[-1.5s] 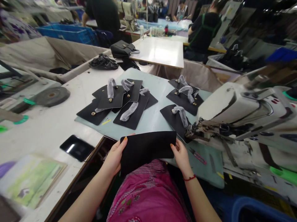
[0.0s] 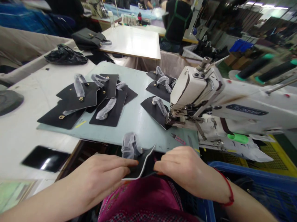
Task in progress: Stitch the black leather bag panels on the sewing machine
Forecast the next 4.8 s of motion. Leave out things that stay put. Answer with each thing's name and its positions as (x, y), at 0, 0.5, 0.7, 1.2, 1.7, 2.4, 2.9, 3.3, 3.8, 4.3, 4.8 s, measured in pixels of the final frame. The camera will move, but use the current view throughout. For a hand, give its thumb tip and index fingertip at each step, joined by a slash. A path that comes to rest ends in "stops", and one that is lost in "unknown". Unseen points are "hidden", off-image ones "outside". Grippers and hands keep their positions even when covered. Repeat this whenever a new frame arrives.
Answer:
black leather panel with wrapped handle: (142, 165) (156, 180) (146, 171) (146, 149) (148, 159) (149, 155) (149, 155) (152, 154) (149, 153) (135, 131) (141, 143)
left hand: (124, 179)/(137, 175) (121, 179)/(131, 182) (122, 158)/(128, 166) (131, 132)/(132, 131) (139, 142)/(137, 146) (147, 148)/(146, 152) (148, 149)/(149, 153) (148, 150)/(148, 150) (146, 146)/(148, 151) (133, 154)/(141, 145) (138, 163)/(137, 158)
right hand: (159, 171)/(155, 173) (185, 162)/(178, 166) (193, 153)/(175, 153) (160, 136)/(155, 134) (163, 149)/(155, 147) (153, 144)/(146, 143) (154, 144)/(149, 145) (153, 145)/(149, 146) (154, 143)/(148, 145) (161, 141)/(154, 137) (149, 159)/(146, 161)

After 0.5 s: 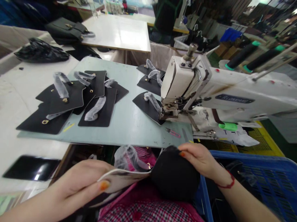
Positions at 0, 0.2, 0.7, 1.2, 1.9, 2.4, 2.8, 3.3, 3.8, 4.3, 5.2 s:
black leather panel with wrapped handle: (148, 176) (138, 169) (139, 146) (142, 155) (142, 151) (142, 151) (145, 150) (143, 149) (127, 129) (135, 140) (152, 109)
left hand: (110, 180)/(122, 182) (111, 158)/(120, 165) (122, 130)/(123, 129) (131, 139)/(129, 143) (139, 145)/(138, 149) (140, 146)/(141, 149) (141, 147)/(141, 147) (138, 143)/(140, 148) (125, 153)/(131, 143) (134, 160)/(132, 155) (156, 109)/(154, 107)
right hand: (177, 156)/(171, 160) (184, 146)/(167, 147) (152, 131)/(148, 130) (156, 145)/(149, 143) (145, 141)/(138, 140) (146, 140)/(141, 141) (145, 141)/(141, 143) (145, 139)/(140, 142) (154, 136)/(147, 133) (144, 155)/(141, 157) (162, 115)/(157, 122)

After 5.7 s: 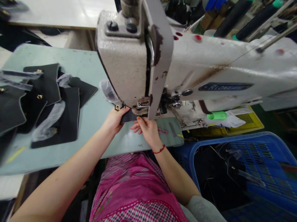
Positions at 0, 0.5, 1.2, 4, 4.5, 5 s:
black leather panel with wrapped handle: hidden hidden hidden (74, 74) (88, 47) (108, 6)
black leather panel with wrapped handle: (128, 113) (126, 112) (124, 110) (102, 130) stops
pink thread snips: (162, 131) (162, 131) (162, 131) (160, 134) (127, 117) (158, 129)
left hand: (131, 107)/(131, 104) (130, 110)/(130, 111) (129, 113)/(129, 111) (39, 48)/(38, 44) unknown
right hand: (137, 116)/(133, 124) (137, 116)/(134, 124) (135, 115)/(131, 122) (158, 137)/(159, 133) (128, 121)/(133, 122) (161, 133)/(161, 128)

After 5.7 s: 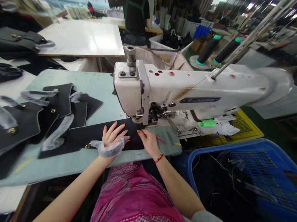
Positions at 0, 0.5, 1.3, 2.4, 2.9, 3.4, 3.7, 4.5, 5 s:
black leather panel with wrapped handle: (106, 137) (106, 139) (107, 133) (107, 134) (106, 135) (106, 132) (106, 130) (120, 128) (110, 129)
left hand: (125, 136)/(127, 130) (126, 140)/(126, 136) (126, 132)/(125, 130) (125, 130)/(125, 122) (127, 132)/(126, 128) (127, 126)/(125, 122) (127, 123)/(121, 123) (123, 124)/(118, 126) (134, 125)/(133, 131)
right hand: (138, 131)/(142, 139) (139, 129)/(144, 138) (138, 138)/(139, 145) (137, 138)/(137, 146) (139, 138)/(138, 147) (138, 134)/(138, 144) (137, 130)/(137, 140) (136, 122)/(136, 133) (137, 123)/(137, 133)

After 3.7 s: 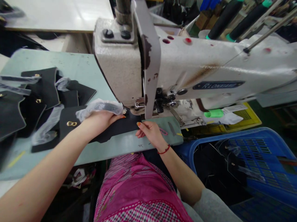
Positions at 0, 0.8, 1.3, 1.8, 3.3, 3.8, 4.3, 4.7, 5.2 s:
black leather panel with wrapped handle: (101, 123) (118, 120) (107, 122) (107, 123) (106, 126) (117, 134) (118, 141) (129, 150) (138, 145)
left hand: (125, 114)/(119, 115) (121, 116)/(116, 118) (134, 117)/(132, 123) (136, 118)/(133, 125) (134, 111)/(133, 117) (135, 113)/(140, 122) (126, 108)/(127, 104) (134, 116)/(136, 106) (128, 113)/(130, 110)
right hand: (137, 122)/(137, 132) (135, 113)/(136, 125) (136, 115)/(137, 125) (137, 117)/(137, 124) (139, 133)/(138, 139) (143, 131)/(141, 136) (131, 116)/(129, 125) (135, 118)/(138, 128) (136, 118)/(143, 127)

